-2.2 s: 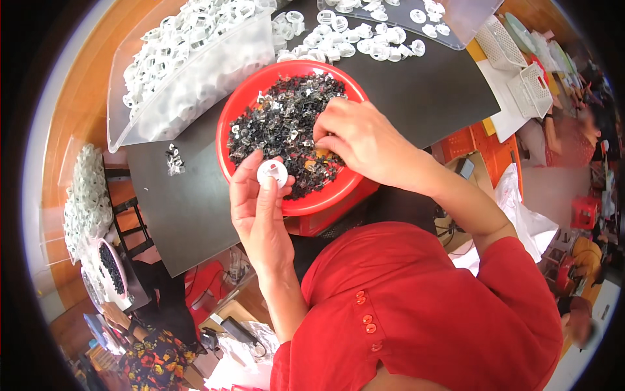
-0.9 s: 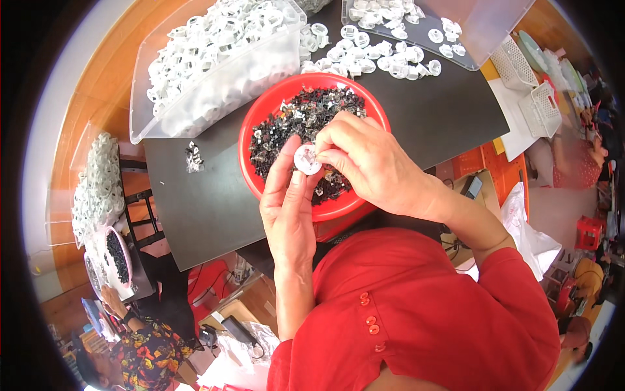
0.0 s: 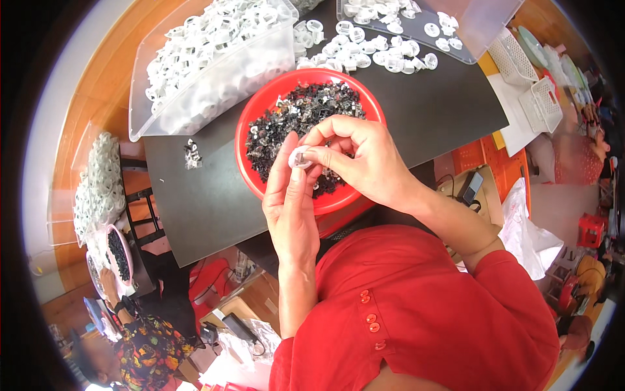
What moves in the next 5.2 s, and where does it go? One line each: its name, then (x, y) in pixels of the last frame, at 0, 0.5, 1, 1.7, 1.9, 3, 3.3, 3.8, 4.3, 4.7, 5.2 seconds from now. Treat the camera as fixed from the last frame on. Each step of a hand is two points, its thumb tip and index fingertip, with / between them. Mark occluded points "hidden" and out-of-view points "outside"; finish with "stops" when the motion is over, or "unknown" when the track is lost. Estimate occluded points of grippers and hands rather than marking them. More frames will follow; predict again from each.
white round plastic cap: (300, 158) (293, 162) (258, 172) (275, 173) (285, 173) (304, 188) (301, 188) (307, 183) (305, 158) (301, 159) (314, 156)
small dark metal clip: hidden hidden hidden hidden hidden (299, 172) (295, 171) (303, 157) (305, 160) (303, 166) hidden
left hand: (296, 163)/(290, 139) (291, 166)/(285, 140) (250, 180)/(245, 152) (271, 173)/(270, 153) (277, 170)/(280, 153) (290, 176)/(300, 178) (286, 174)/(296, 176) (288, 168)/(304, 164) (292, 164)/(298, 139) (292, 172)/(292, 146) (317, 164)/(313, 144)
right hand: (310, 155)/(311, 150) (314, 154)/(312, 151) (336, 148)/(339, 145) (327, 161)/(333, 158) (327, 161)/(332, 156) (303, 163)/(302, 169) (310, 166)/(310, 164) (316, 161)/(317, 154) (320, 162)/(326, 156) (319, 168)/(319, 163) (328, 163)/(325, 155)

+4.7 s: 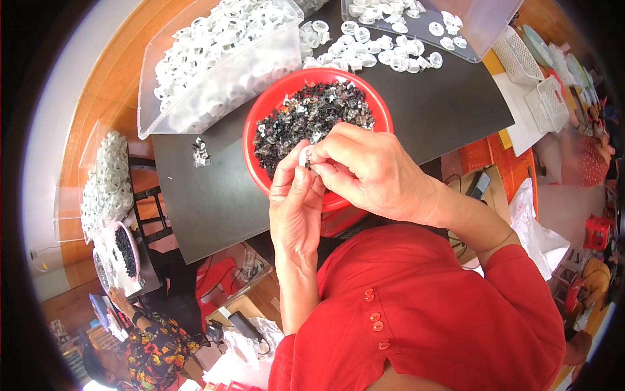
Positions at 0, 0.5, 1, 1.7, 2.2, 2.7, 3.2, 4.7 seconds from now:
white round plastic cap: (307, 156) (319, 153) (317, 144) hidden hidden hidden hidden hidden
left hand: (299, 170)/(299, 144) (323, 162)/(319, 142) (302, 170)/(286, 144) (298, 171)/(295, 153) (299, 172)/(296, 157) (297, 174)/(295, 159) (297, 172)/(296, 156) (307, 170)/(302, 145)
right hand: (324, 165)/(324, 160) (333, 160)/(330, 152) (321, 139)/(329, 138) (330, 28)/(332, 27) (329, 53)/(332, 52) (334, 43)/(329, 41) (356, 59)/(351, 52) (325, 149)/(319, 139)

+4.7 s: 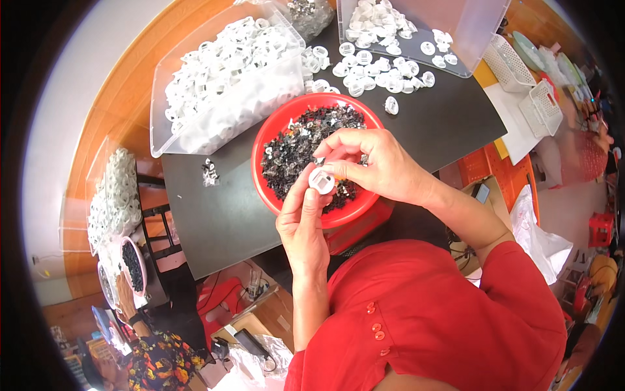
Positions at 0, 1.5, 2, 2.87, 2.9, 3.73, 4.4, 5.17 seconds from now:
white round plastic cap: (321, 180) (316, 178) (317, 179) (319, 179) (319, 178) (321, 191) (307, 188) (309, 189)
small dark metal clip: hidden hidden hidden (311, 139) (312, 140) (309, 172) hidden hidden
left hand: (312, 189)/(307, 166) (310, 185)/(304, 166) (310, 186)/(303, 166) (309, 184)/(305, 165) (308, 182)/(306, 164) (306, 178)/(311, 175) (289, 183)/(296, 176) (289, 183)/(296, 176)
right hand: (329, 169)/(323, 160) (313, 119)/(321, 117) (316, 125)/(320, 123) (321, 145)/(318, 141) (320, 145)/(317, 140) (318, 169)/(316, 163) (355, 162)/(360, 158) (353, 162)/(355, 159)

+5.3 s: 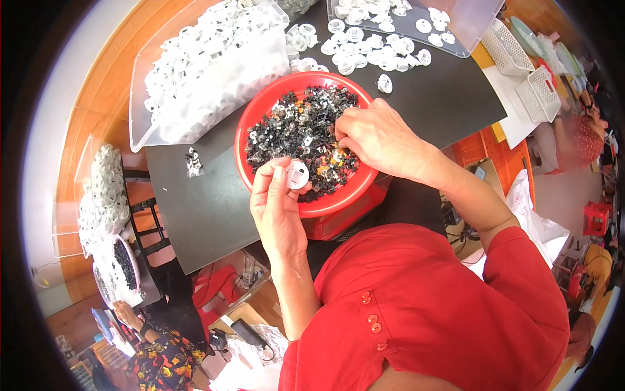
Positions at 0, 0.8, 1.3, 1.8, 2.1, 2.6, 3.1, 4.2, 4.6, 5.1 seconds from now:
white round plastic cap: (297, 175) (318, 176) (315, 176) (316, 178) (314, 179) (308, 178) (307, 169) (307, 170) (308, 178) (284, 189)
small silver metal clip: hidden (315, 160) (314, 163) (313, 163) (309, 159) (302, 156) (302, 145) (310, 123) (302, 110) (304, 95)
left hand: (276, 169)/(283, 160) (308, 164)/(309, 157) (303, 165)/(305, 161) (303, 165)/(304, 162) (298, 165)/(301, 165) (292, 164)/(296, 164) (296, 166)/(297, 157) (307, 168)/(297, 154) (305, 173)/(298, 167) (278, 184)/(268, 178)
right hand: (346, 143)/(348, 140) (326, 161)/(330, 154) (320, 164)/(320, 155) (321, 165)/(324, 157) (318, 164)/(321, 157) (312, 165)/(314, 159) (313, 151)/(316, 149) (316, 121)/(321, 120) (305, 110)/(312, 112) (311, 100)/(310, 102)

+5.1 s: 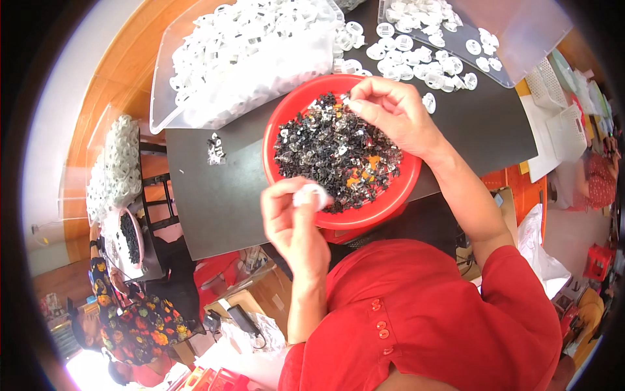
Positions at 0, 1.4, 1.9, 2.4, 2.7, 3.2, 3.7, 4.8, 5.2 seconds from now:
white round plastic cap: (311, 197) (239, 178) (233, 183) (227, 196) (237, 191) (288, 90) (302, 75) (306, 74) (305, 82)
small silver metal clip: (347, 101) hidden hidden hidden hidden (304, 50) (318, 64) (308, 74) (308, 81)
left hand: (305, 191)/(296, 184) (237, 173)/(233, 166) (231, 176)/(228, 170) (224, 187)/(223, 180) (235, 185)/(231, 177) (285, 104)/(275, 76) (302, 89)/(288, 58) (302, 91)/(291, 61) (302, 92)/(296, 63)
right hand: (354, 108)/(352, 109) (379, 60)/(379, 73) (368, 66)/(363, 74) (355, 71)/(349, 70) (370, 78)/(367, 81) (318, 48)/(318, 54) (330, 64)/(336, 59) (322, 74)/(320, 65) (317, 76)/(318, 69)

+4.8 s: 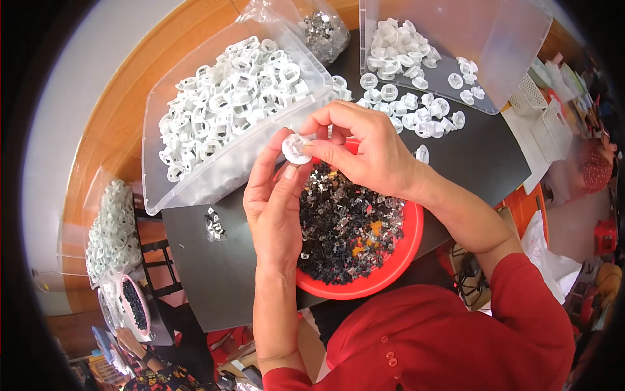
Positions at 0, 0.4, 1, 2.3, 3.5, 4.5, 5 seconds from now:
white round plastic cap: (297, 149) (297, 156) (292, 161) (270, 159) (299, 174) (304, 178) (305, 178)
small silver metal clip: (300, 149) (300, 155) (294, 163) hidden hidden hidden hidden
left hand: (295, 168)/(279, 134) (296, 169)/(284, 135) (288, 167)/(283, 140) (260, 170)/(261, 136) (279, 163)/(293, 155) (286, 165)/(301, 160) (285, 166)/(301, 159)
right hand: (313, 147)/(310, 138) (309, 150)/(309, 141) (304, 162)/(308, 155) (329, 167)/(332, 160) (313, 155)/(311, 148) (313, 164)/(307, 157) (315, 166)/(310, 160)

